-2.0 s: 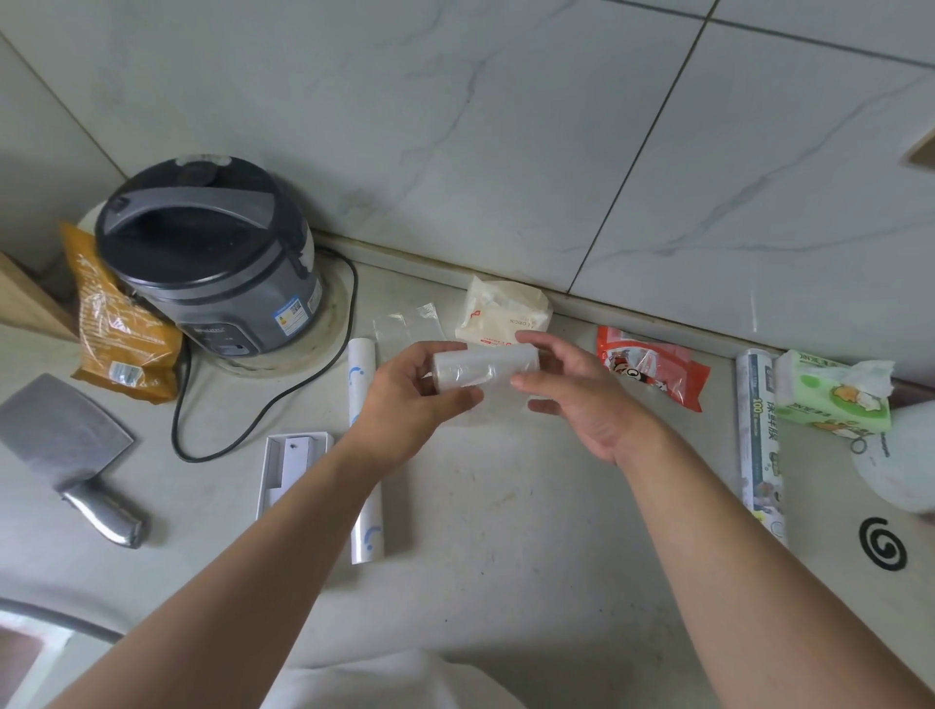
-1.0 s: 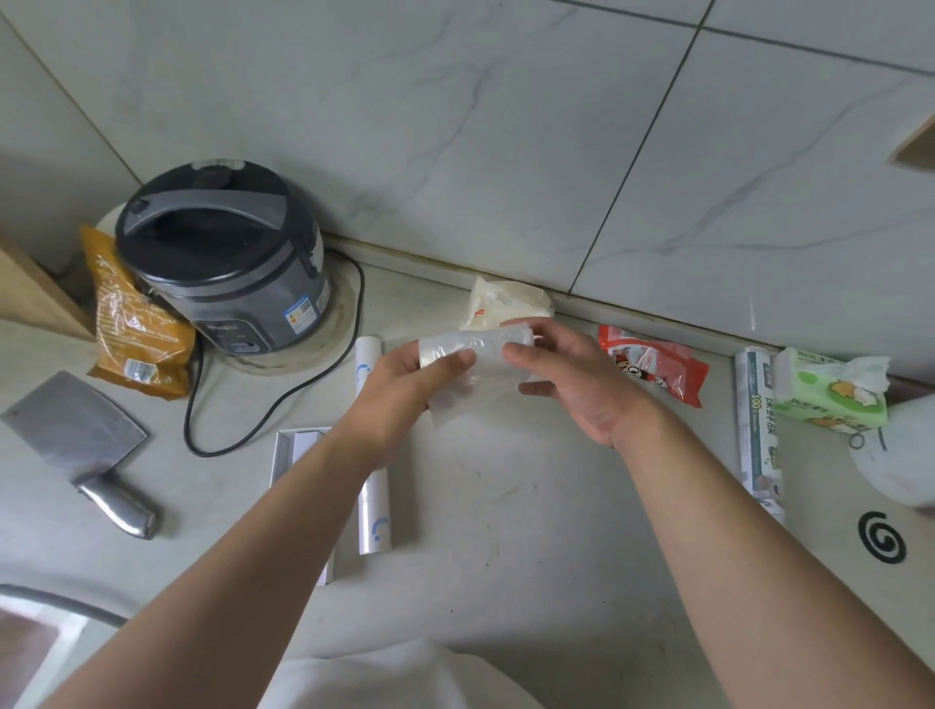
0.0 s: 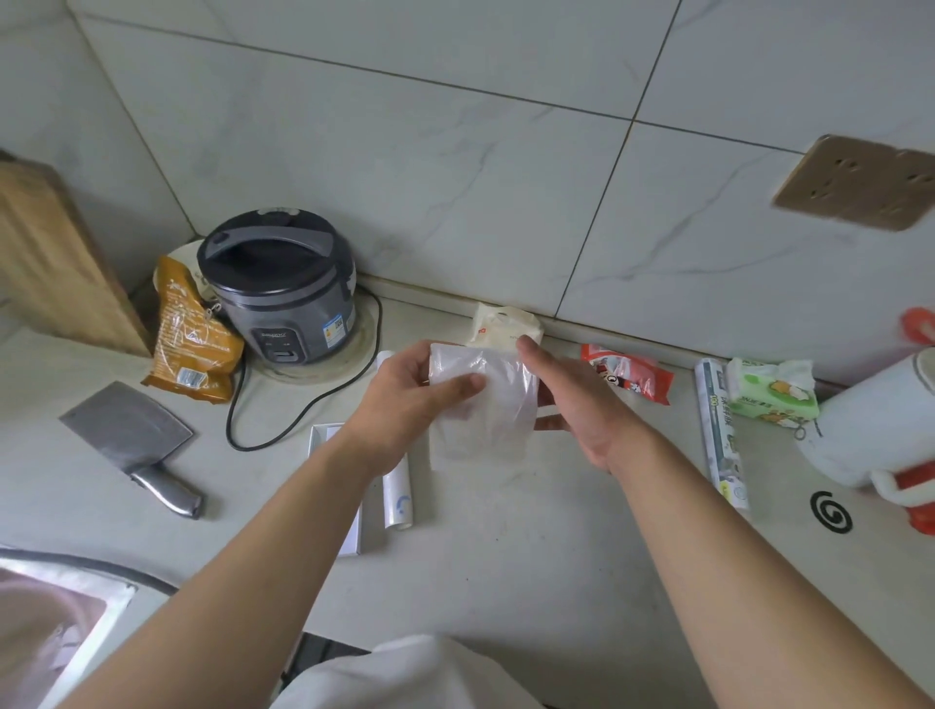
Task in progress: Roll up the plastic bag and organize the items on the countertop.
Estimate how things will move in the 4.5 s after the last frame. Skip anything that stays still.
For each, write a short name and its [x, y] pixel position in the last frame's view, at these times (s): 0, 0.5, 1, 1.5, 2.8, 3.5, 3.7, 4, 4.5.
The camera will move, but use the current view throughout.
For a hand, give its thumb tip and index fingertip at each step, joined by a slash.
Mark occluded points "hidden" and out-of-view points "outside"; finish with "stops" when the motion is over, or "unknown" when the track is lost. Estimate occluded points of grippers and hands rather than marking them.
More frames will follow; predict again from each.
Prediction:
small roll of clear plastic bags: [484, 374] [482, 389] [487, 392] [482, 384] [486, 328] [492, 327] [491, 329] [492, 329] [457, 298]
left hand: [481, 383]/[470, 369] [483, 392]/[471, 375] [481, 411]/[469, 370] [482, 397]/[468, 360] [461, 325]/[483, 338] [474, 335]/[493, 345] [476, 340]/[489, 345] [468, 352]/[463, 335] [472, 321]/[456, 309]
right hand: [518, 344]/[499, 371] [515, 358]/[503, 376] [518, 348]/[498, 368] [508, 341]/[490, 364] [503, 339]/[516, 351] [525, 317]/[506, 318] [495, 315]/[490, 321] [481, 327]/[494, 319] [457, 314]/[462, 292]

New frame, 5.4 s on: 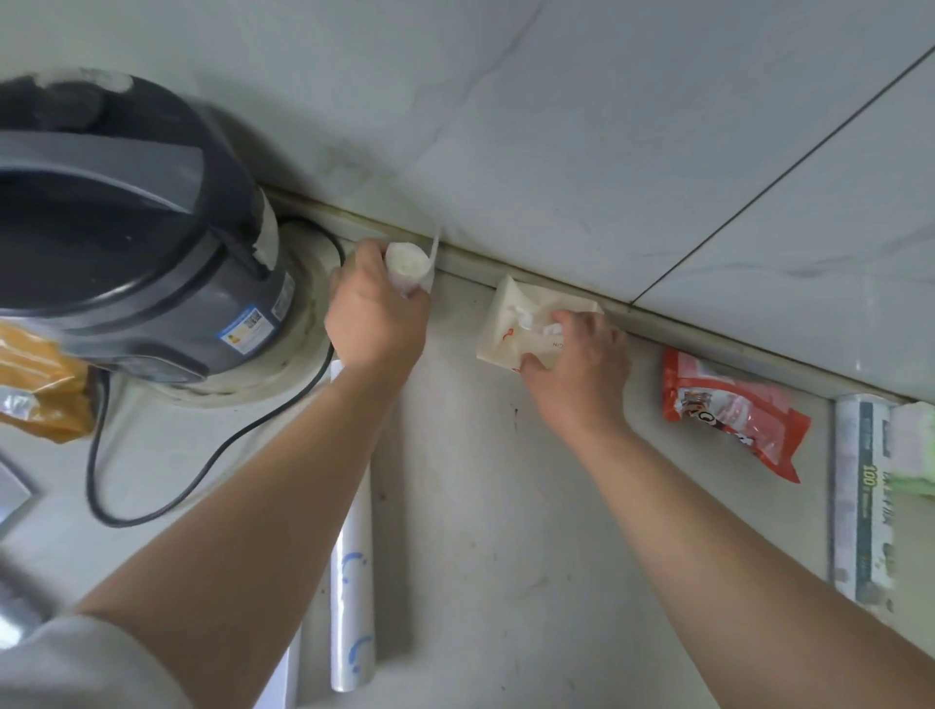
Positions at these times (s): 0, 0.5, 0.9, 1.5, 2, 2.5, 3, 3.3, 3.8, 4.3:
small roll of clear plastic bags: [408, 270] [510, 277] [505, 277] [498, 299] stops
long white roll with blue print: [352, 529] [352, 529] [352, 529] [352, 529] [348, 513] [382, 506] [391, 355] [423, 241] [461, 190] [466, 199]
cream tissue pack: [541, 325] [561, 333] [565, 335] [569, 339] stops
left hand: [411, 287]/[389, 262] [517, 311]/[504, 270] [510, 320]/[483, 251] [410, 373]/[383, 322] [371, 453]/[325, 416] [394, 468]/[350, 392] [390, 391]/[378, 325] [426, 274]/[414, 215] [459, 218]/[452, 168] [459, 234]/[450, 172]
right hand: [530, 357]/[549, 328] [547, 349]/[569, 319] [553, 346]/[586, 316] [574, 343]/[590, 313] [388, 513]/[404, 488] [378, 534]/[421, 487] [368, 391]/[388, 380] [404, 270]/[410, 274] [448, 223]/[453, 218] [444, 238]/[474, 216]

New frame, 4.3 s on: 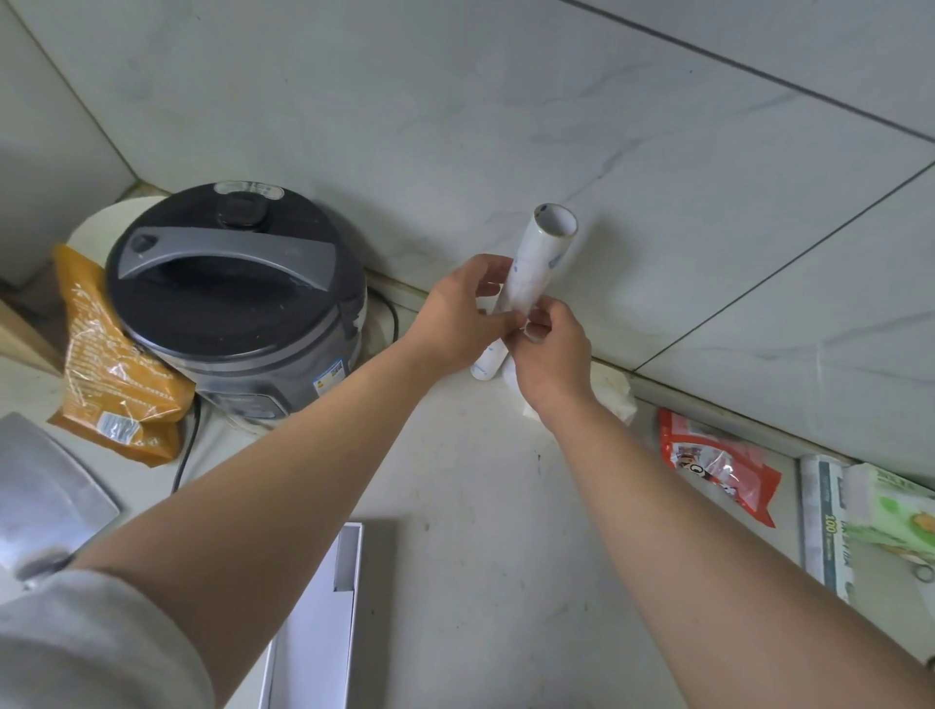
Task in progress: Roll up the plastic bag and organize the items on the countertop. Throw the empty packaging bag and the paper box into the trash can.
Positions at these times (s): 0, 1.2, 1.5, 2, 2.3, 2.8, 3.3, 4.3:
red snack bag: [719, 462] [719, 462] [719, 462] [719, 462] [719, 462] [715, 456] [679, 484] outside
left hand: [517, 316]/[513, 272] [403, 561]/[398, 517] [473, 625]/[473, 574] [592, 661]/[592, 604] [564, 647]/[562, 559] [549, 647]/[554, 554] [548, 650]/[552, 554] outside
right hand: [502, 317]/[523, 301] [496, 530]/[510, 513] [529, 636]/[540, 621] [630, 675]/[635, 657] [661, 619]/[665, 600] [726, 506]/[737, 467] [708, 517]/[703, 499] outside

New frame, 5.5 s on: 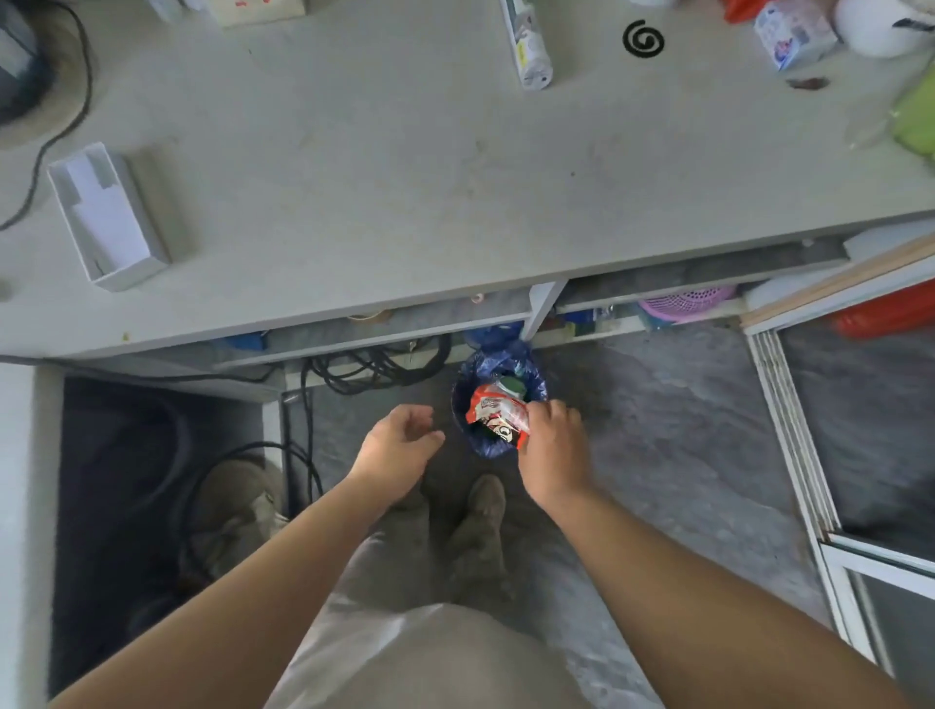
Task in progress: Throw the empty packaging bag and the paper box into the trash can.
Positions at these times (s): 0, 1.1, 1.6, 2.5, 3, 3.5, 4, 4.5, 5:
red snack bag: [501, 414] hidden [475, 408] stops
white paper box: [107, 216] [107, 216] [107, 216] [119, 215] [242, 246] [445, 396] [492, 422] [504, 396] [498, 395]
left hand: [437, 434]/[431, 415] [407, 384]/[407, 369] [111, 277]/[97, 257] [74, 289]/[68, 261] [203, 298]/[210, 279] [408, 418]/[402, 395] [462, 419]/[458, 413] [463, 414]/[464, 406] [454, 409]/[455, 401]
right hand: [529, 442]/[531, 416] [452, 376]/[462, 361] [205, 265]/[222, 237] [118, 267]/[162, 211] [250, 312]/[281, 238] [449, 465]/[495, 396] [492, 466]/[529, 437] [494, 420]/[535, 405] [493, 418]/[518, 408]

